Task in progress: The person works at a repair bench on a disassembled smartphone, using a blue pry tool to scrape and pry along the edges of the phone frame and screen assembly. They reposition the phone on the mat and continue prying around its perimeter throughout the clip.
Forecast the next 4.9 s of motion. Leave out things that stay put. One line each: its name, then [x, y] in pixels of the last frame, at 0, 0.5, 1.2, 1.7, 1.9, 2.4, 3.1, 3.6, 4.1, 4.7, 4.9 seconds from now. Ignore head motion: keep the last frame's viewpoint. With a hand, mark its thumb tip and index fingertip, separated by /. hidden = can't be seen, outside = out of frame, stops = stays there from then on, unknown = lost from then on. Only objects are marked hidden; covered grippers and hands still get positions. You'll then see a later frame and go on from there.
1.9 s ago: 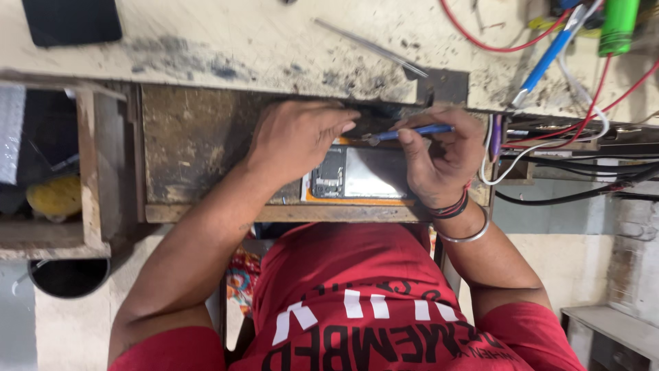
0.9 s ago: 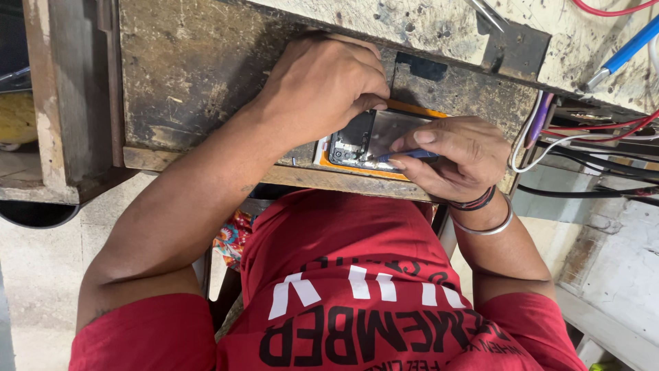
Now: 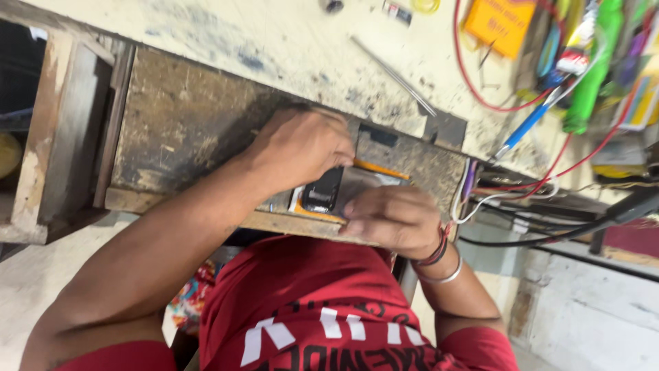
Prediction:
blue pry tool: hidden hidden hidden hidden hidden [369, 231] [385, 225] [396, 220] [389, 228] [370, 242] [373, 244]
left hand: [347, 161]/[346, 158] [345, 161]/[350, 155] [345, 161]/[345, 156] [342, 163]/[347, 154] [347, 164]/[352, 157] [362, 174]/[360, 168] [359, 167]/[356, 166] [353, 162]/[352, 164] [350, 159]/[348, 163] [356, 160]/[353, 160] [356, 159]/[354, 160]
right hand: [349, 233]/[349, 226] [341, 224]/[346, 208] [347, 222]/[339, 221] [346, 237]/[346, 234] [338, 232]/[342, 212] [359, 232]/[370, 229] [367, 240]/[369, 232] [389, 221]/[428, 195] [386, 231]/[418, 214] [361, 249]/[373, 254] [357, 242]/[368, 247]

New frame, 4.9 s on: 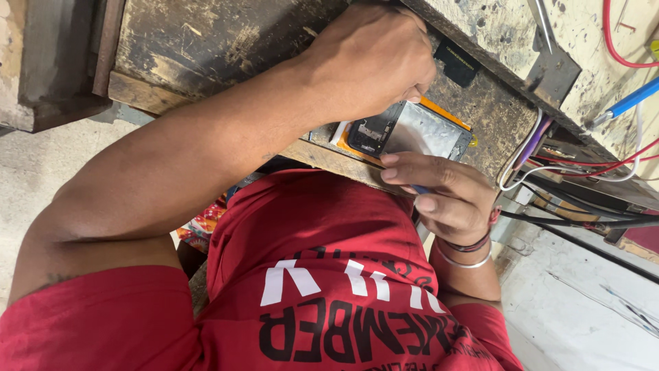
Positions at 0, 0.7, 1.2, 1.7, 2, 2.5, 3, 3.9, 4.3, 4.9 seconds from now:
blue pry tool: [418, 189] [417, 177] [414, 167] [414, 165] [413, 162] [412, 161] [407, 161] [475, 132] stops
left hand: [411, 85]/[409, 86] [410, 83]/[406, 81] [410, 80]/[409, 85] [409, 84]/[406, 87] [409, 85]/[406, 85] [407, 86]/[405, 86] [407, 91]/[407, 88] [408, 105]/[410, 90] [408, 106]/[411, 91] [412, 118]/[422, 90]
right hand: [397, 183]/[415, 191] [408, 183]/[425, 178] [399, 179]/[432, 163] [396, 168]/[438, 153] [397, 169]/[432, 150] [389, 169]/[433, 147] [385, 167]/[427, 150] [458, 128]/[526, 134] [453, 130]/[518, 138] [455, 131]/[513, 142]

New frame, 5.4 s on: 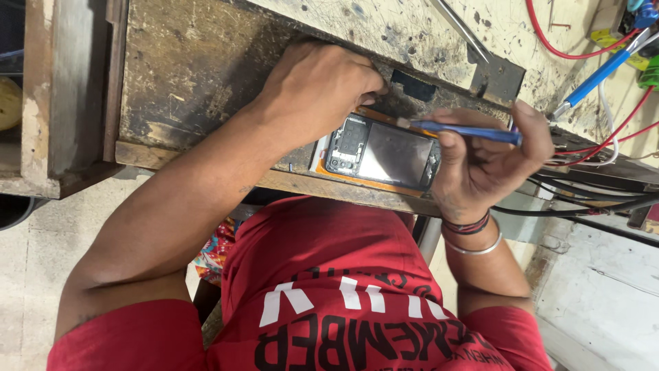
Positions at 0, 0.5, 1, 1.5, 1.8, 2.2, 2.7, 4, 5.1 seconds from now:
blue pry tool: [459, 130] [400, 113] [396, 113] [366, 120] hidden hidden hidden hidden [403, 110]
left hand: [365, 96]/[375, 90] [363, 83]/[381, 67] [366, 79]/[379, 70] [362, 82]/[386, 68] [362, 92]/[385, 67] [325, 101]/[355, 73] [325, 94]/[342, 43] [321, 96]/[344, 42] [348, 90]/[340, 73]
right hand: [444, 128]/[519, 110] [386, 118]/[434, 79] [383, 117]/[425, 81] [368, 126]/[375, 112] [359, 125]/[367, 109] [355, 122]/[353, 95] [353, 120]/[350, 93] [343, 127]/[347, 91] [388, 118]/[416, 87]

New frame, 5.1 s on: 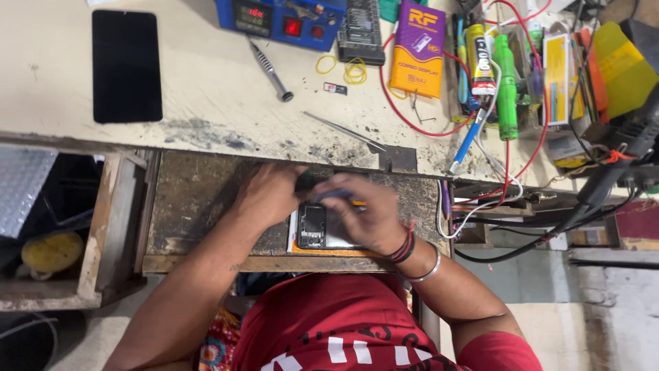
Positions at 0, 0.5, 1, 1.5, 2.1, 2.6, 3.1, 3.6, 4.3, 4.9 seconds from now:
blue pry tool: [332, 194] [356, 89] [371, 96] [370, 171] [358, 175] stops
left hand: [308, 192]/[301, 182] [317, 197]/[308, 169] [319, 196]/[310, 169] [334, 197]/[332, 168] [328, 189]/[322, 179] [322, 187]/[317, 176] stops
right hand: [325, 201]/[333, 178] [351, 88]/[373, 82] [365, 97]/[388, 90] [369, 170]/[386, 155] [357, 172]/[375, 158] [356, 173]/[370, 162] [353, 176]/[366, 166] stops

